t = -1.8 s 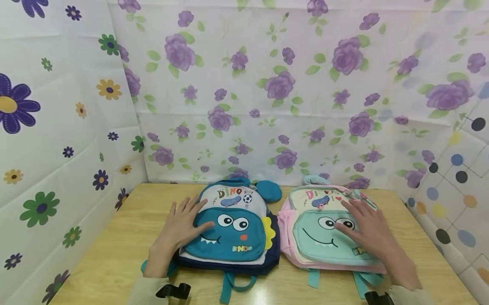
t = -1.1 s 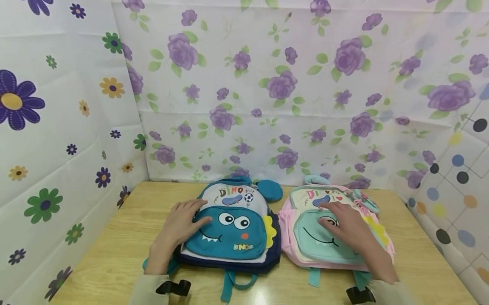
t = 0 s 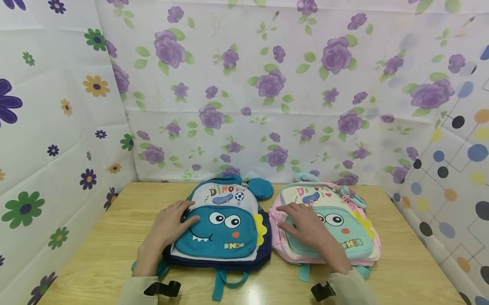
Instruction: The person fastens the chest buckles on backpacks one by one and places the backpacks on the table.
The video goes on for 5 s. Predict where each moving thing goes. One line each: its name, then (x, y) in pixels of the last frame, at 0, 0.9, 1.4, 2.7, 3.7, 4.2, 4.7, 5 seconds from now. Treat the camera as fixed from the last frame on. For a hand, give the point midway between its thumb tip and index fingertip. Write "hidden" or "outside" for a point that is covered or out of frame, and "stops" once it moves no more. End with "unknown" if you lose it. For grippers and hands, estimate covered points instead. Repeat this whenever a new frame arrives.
navy and teal dinosaur backpack: (221, 225) (221, 225) (221, 225) (214, 225) (201, 218) (196, 215) (193, 213) (192, 212)
left hand: (196, 207) (181, 209) (181, 210) (178, 203) (171, 183) (175, 175) (179, 170) (184, 166)
right hand: (274, 214) (255, 219) (247, 224) (243, 229) (231, 230) (225, 230) (218, 229) (216, 229)

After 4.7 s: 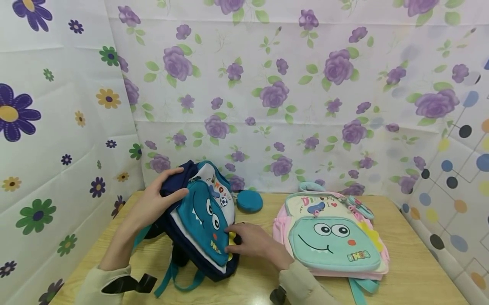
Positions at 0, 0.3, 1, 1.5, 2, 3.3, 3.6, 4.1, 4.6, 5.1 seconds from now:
navy and teal dinosaur backpack: (197, 220) (196, 219) (202, 216) (206, 216) (210, 216) (226, 216) (231, 217) (240, 218) (244, 218) (244, 218)
left hand: (184, 177) (189, 174) (204, 171) (208, 171) (218, 169) (249, 170) (256, 169) (265, 176) (246, 178) (216, 191)
right hand: (222, 238) (219, 237) (214, 236) (227, 230) (234, 214) (253, 201) (257, 197) (266, 193) (269, 192) (273, 191)

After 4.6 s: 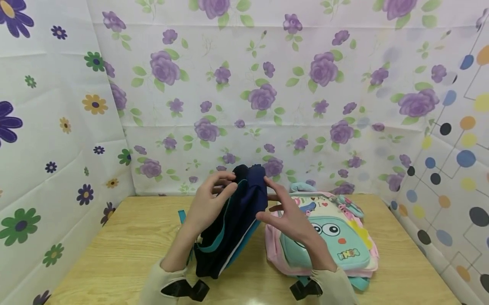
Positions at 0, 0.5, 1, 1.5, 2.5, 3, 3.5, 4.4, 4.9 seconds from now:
navy and teal dinosaur backpack: (232, 220) (234, 220) (239, 222) (242, 223) (235, 228) (225, 233) (220, 234) (218, 233) (215, 234)
left hand: (234, 180) (206, 195) (198, 204) (192, 210) (197, 224) (193, 225) (188, 229) stops
right hand: (258, 194) (262, 192) (268, 190) (275, 192) (272, 212) (262, 227) (256, 239) (252, 232) (236, 233)

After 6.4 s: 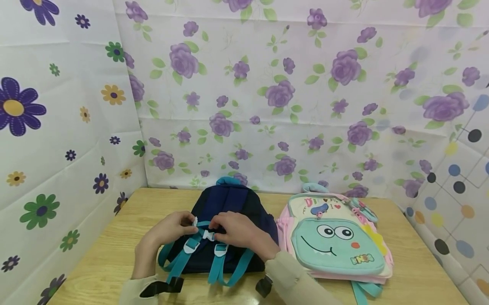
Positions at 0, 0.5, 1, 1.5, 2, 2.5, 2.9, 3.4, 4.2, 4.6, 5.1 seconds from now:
left hand: (196, 225) (196, 225) (196, 225) (198, 225) (198, 226) (197, 226) (200, 223) (210, 219) (222, 222) (225, 223) (227, 224)
right hand: (210, 231) (208, 235) (208, 235) (214, 233) (227, 230) (237, 225) (241, 222) (240, 221) (236, 224) stops

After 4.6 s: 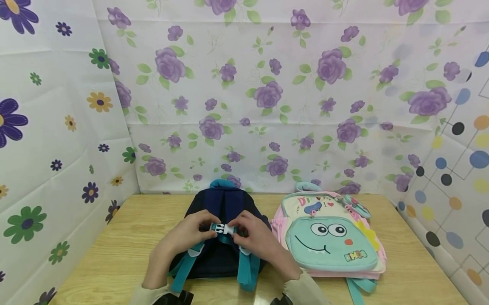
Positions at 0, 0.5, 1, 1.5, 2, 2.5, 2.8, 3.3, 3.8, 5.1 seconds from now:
left hand: (218, 226) (220, 227) (220, 228) (221, 229) (222, 229) (223, 229) (222, 228) (222, 228) (223, 228) (228, 227)
right hand: (228, 228) (227, 228) (227, 229) (227, 229) (228, 228) (227, 228) (228, 228) (233, 225) (245, 225) (270, 220)

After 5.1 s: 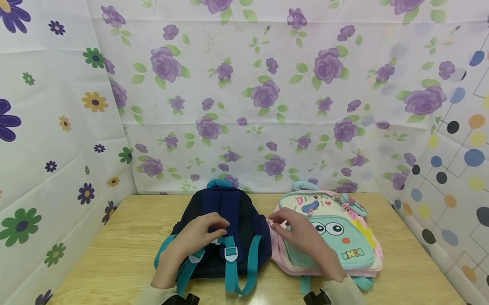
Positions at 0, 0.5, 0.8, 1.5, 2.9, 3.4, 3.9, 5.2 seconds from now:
left hand: (225, 227) (238, 225) (247, 228) (275, 236) (289, 244) (290, 246) (291, 246) (297, 248)
right hand: (268, 220) (283, 214) (293, 210) (315, 207) (338, 213) (346, 214) (347, 217) (355, 220)

